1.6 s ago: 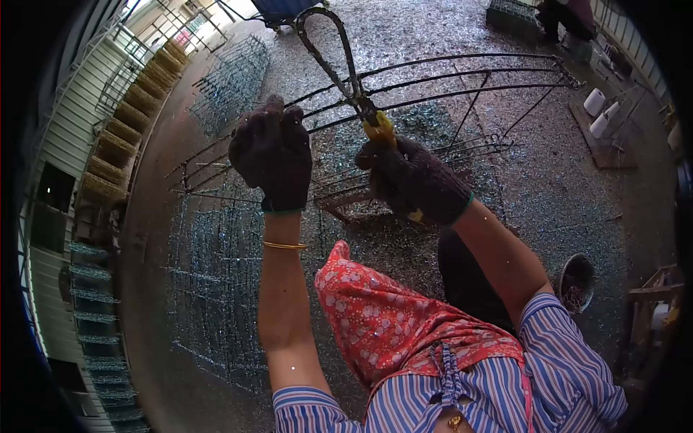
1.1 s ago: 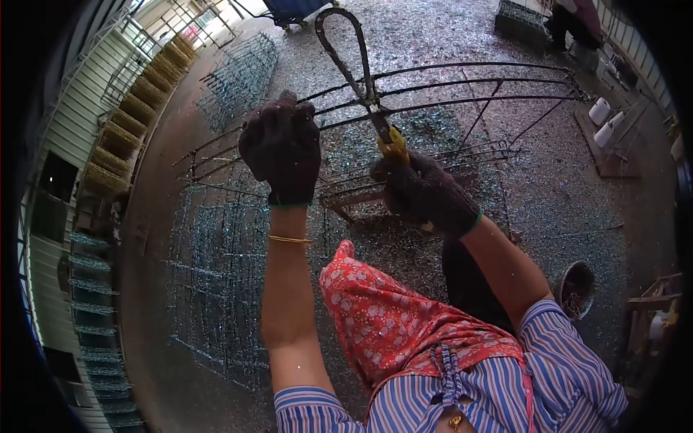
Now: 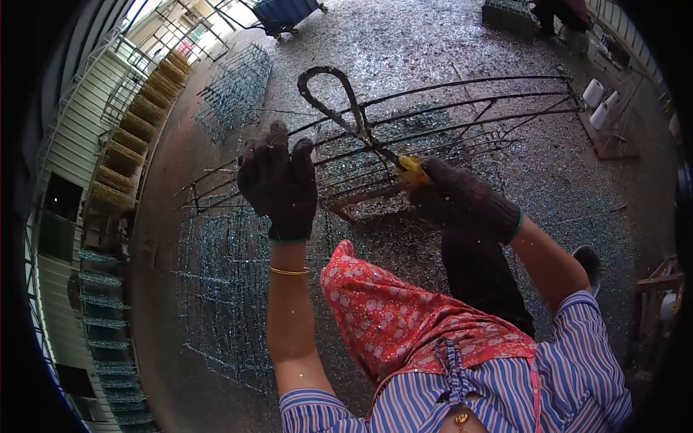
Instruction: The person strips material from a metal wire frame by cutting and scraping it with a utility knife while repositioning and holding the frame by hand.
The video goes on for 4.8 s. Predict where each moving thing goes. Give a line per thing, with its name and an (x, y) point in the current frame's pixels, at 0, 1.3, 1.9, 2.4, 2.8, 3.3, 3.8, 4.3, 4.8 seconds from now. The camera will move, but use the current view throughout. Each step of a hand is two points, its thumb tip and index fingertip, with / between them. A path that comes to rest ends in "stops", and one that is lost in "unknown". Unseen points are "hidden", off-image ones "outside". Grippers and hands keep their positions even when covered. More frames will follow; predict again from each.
dark metal wire frame with loop hook: (376, 152) (412, 218) (409, 205) (402, 203) stops
yellow utility knife: (415, 173) (455, 273) (454, 256) (445, 258) (452, 261) (444, 260) (441, 254) (456, 252) (440, 258)
left hand: (310, 144)/(283, 127) (405, 272)/(380, 233) (406, 260)/(396, 229) (389, 258)/(394, 225) (384, 260)/(390, 232) (390, 258)/(391, 235) (386, 259)/(386, 235) (389, 249)/(391, 236) (389, 252)/(391, 236)
right hand: (423, 179)/(413, 174) (449, 290)/(442, 297) (448, 263)/(448, 276) (442, 263)/(430, 274) (449, 267)/(440, 281) (438, 265)/(435, 277) (435, 264)/(433, 276) (453, 261)/(446, 271) (450, 274)/(448, 261)

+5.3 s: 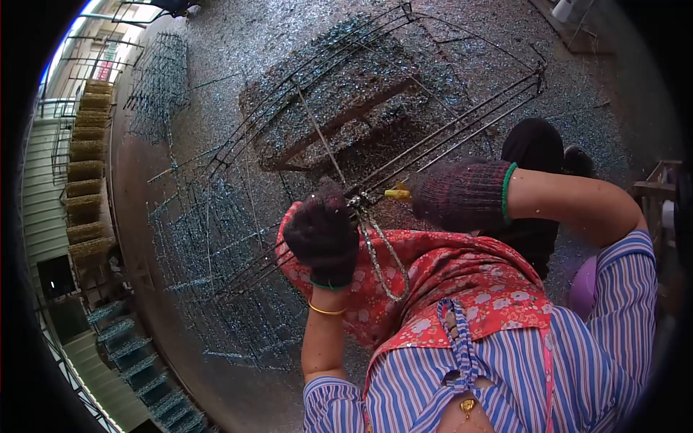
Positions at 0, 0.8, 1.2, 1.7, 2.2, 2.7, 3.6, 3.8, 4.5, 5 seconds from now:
dark metal wire frame with loop hook: (329, 149) (321, 154) (313, 146) (310, 145) (308, 148) (314, 152) (318, 151) (318, 152) (314, 150) (312, 151)
yellow utility knife: (404, 195) (379, 138) (341, 167) (347, 173) (346, 175) (348, 118) (408, 211) (397, 211) (396, 213) (374, 218)
left hand: (333, 211)/(328, 196) (321, 212)/(317, 204) (324, 208)/(319, 203) (325, 212)/(319, 207) (321, 212)/(318, 199) (331, 211)/(319, 190) (322, 215)/(320, 196) (325, 217)/(322, 198) (323, 215)/(321, 198) (319, 214)/(317, 202)
right hand: (431, 215)/(420, 198) (398, 167)/(388, 143) (350, 190)/(357, 188) (354, 202)/(362, 205) (358, 203)/(365, 198) (335, 133)/(344, 134) (398, 216)/(400, 228) (387, 214)/(392, 232) (384, 212)/(384, 231) (365, 206)/(359, 231)

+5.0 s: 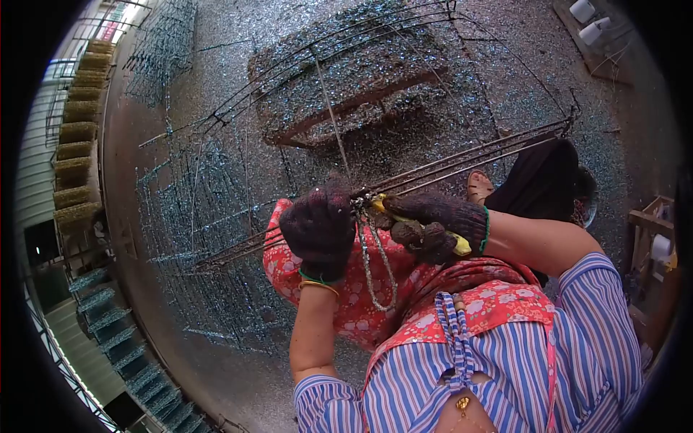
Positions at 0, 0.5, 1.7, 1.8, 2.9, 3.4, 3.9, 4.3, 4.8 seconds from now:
dark metal wire frame with loop hook: (336, 130) (342, 133) (339, 134) (340, 135) (333, 130) (330, 134) (322, 140) stops
yellow utility knife: (398, 214) (413, 220) (406, 204) (410, 205) (394, 170) (398, 176) (400, 172) (382, 184) (377, 178)
right hand: (389, 200)/(381, 226) (403, 205)/(399, 234) (397, 220)/(398, 232) (402, 221)/(402, 233) (412, 158)/(391, 149) (409, 164)/(390, 163) (414, 172)/(391, 168) (391, 180)/(375, 174) (386, 166)/(373, 161)

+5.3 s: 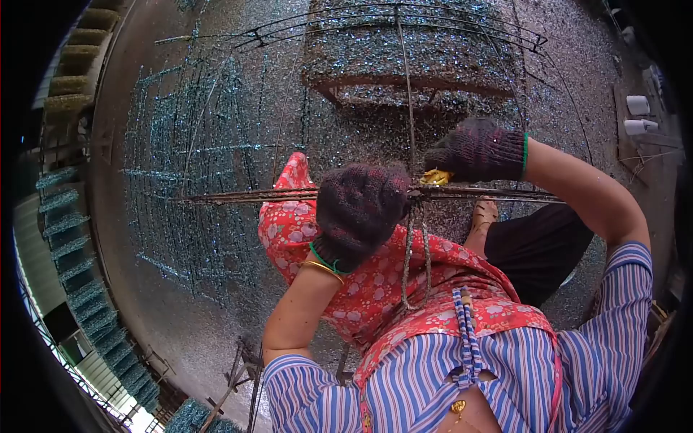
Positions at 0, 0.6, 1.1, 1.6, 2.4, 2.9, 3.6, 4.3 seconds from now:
yellow utility knife: (437, 176) (457, 173) (434, 172) (440, 171) (445, 170) (450, 165) (442, 167) (441, 170)
right hand: (449, 176)/(436, 165) (464, 174)/(443, 164) (450, 171)/(439, 160) (452, 165)/(436, 157) (458, 163)/(442, 155) (467, 161)/(448, 150) (455, 155)/(438, 150) (450, 159)/(442, 152)

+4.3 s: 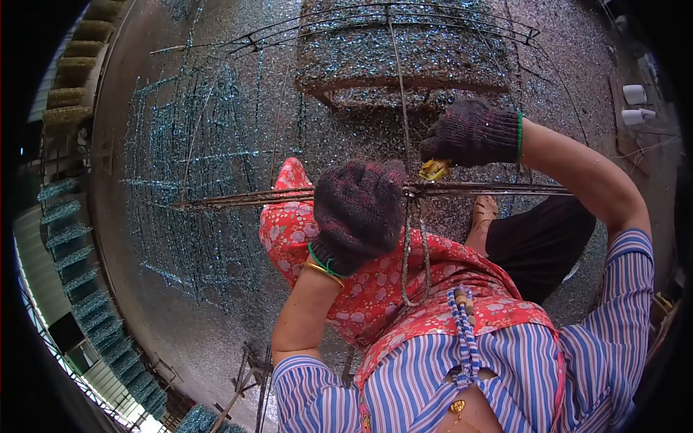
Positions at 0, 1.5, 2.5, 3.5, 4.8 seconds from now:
dark metal wire frame with loop hook: (404, 106) (437, 67) (428, 69) (420, 66) (431, 76)
yellow utility knife: (435, 169) (500, 102) (493, 110) (486, 129) (491, 108)
left hand: (387, 196)/(399, 171) (377, 138)/(365, 106) (387, 143)/(394, 134) (400, 155)/(405, 142) (370, 181)/(373, 160)
right hand: (444, 157)/(436, 151) (492, 111)/(497, 73) (490, 118)/(497, 92) (482, 140)/(487, 111) (477, 132)/(487, 95)

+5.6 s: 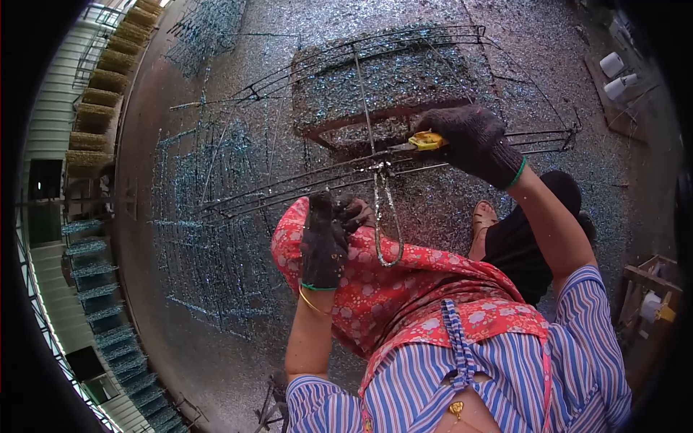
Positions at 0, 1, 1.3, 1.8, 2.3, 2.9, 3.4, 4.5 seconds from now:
dark metal wire frame with loop hook: (367, 114) (369, 130) (368, 128) (368, 129) (370, 127) (371, 126) (371, 125) (374, 130)
yellow utility knife: (429, 141) (403, 190) (398, 190) (393, 180) (389, 140) (383, 123) (391, 105) (398, 151)
left hand: (317, 196)/(337, 190) (336, 202)/(340, 196) (336, 203)/(341, 197) (343, 206)/(345, 197) (335, 198)/(341, 195) stops
right hand: (421, 154)/(421, 131) (417, 187)/(413, 180) (412, 180)/(408, 174) (406, 168)/(403, 162) (405, 143)/(402, 136) (397, 125)/(396, 116) (395, 111)/(401, 100) (408, 130)/(404, 123)

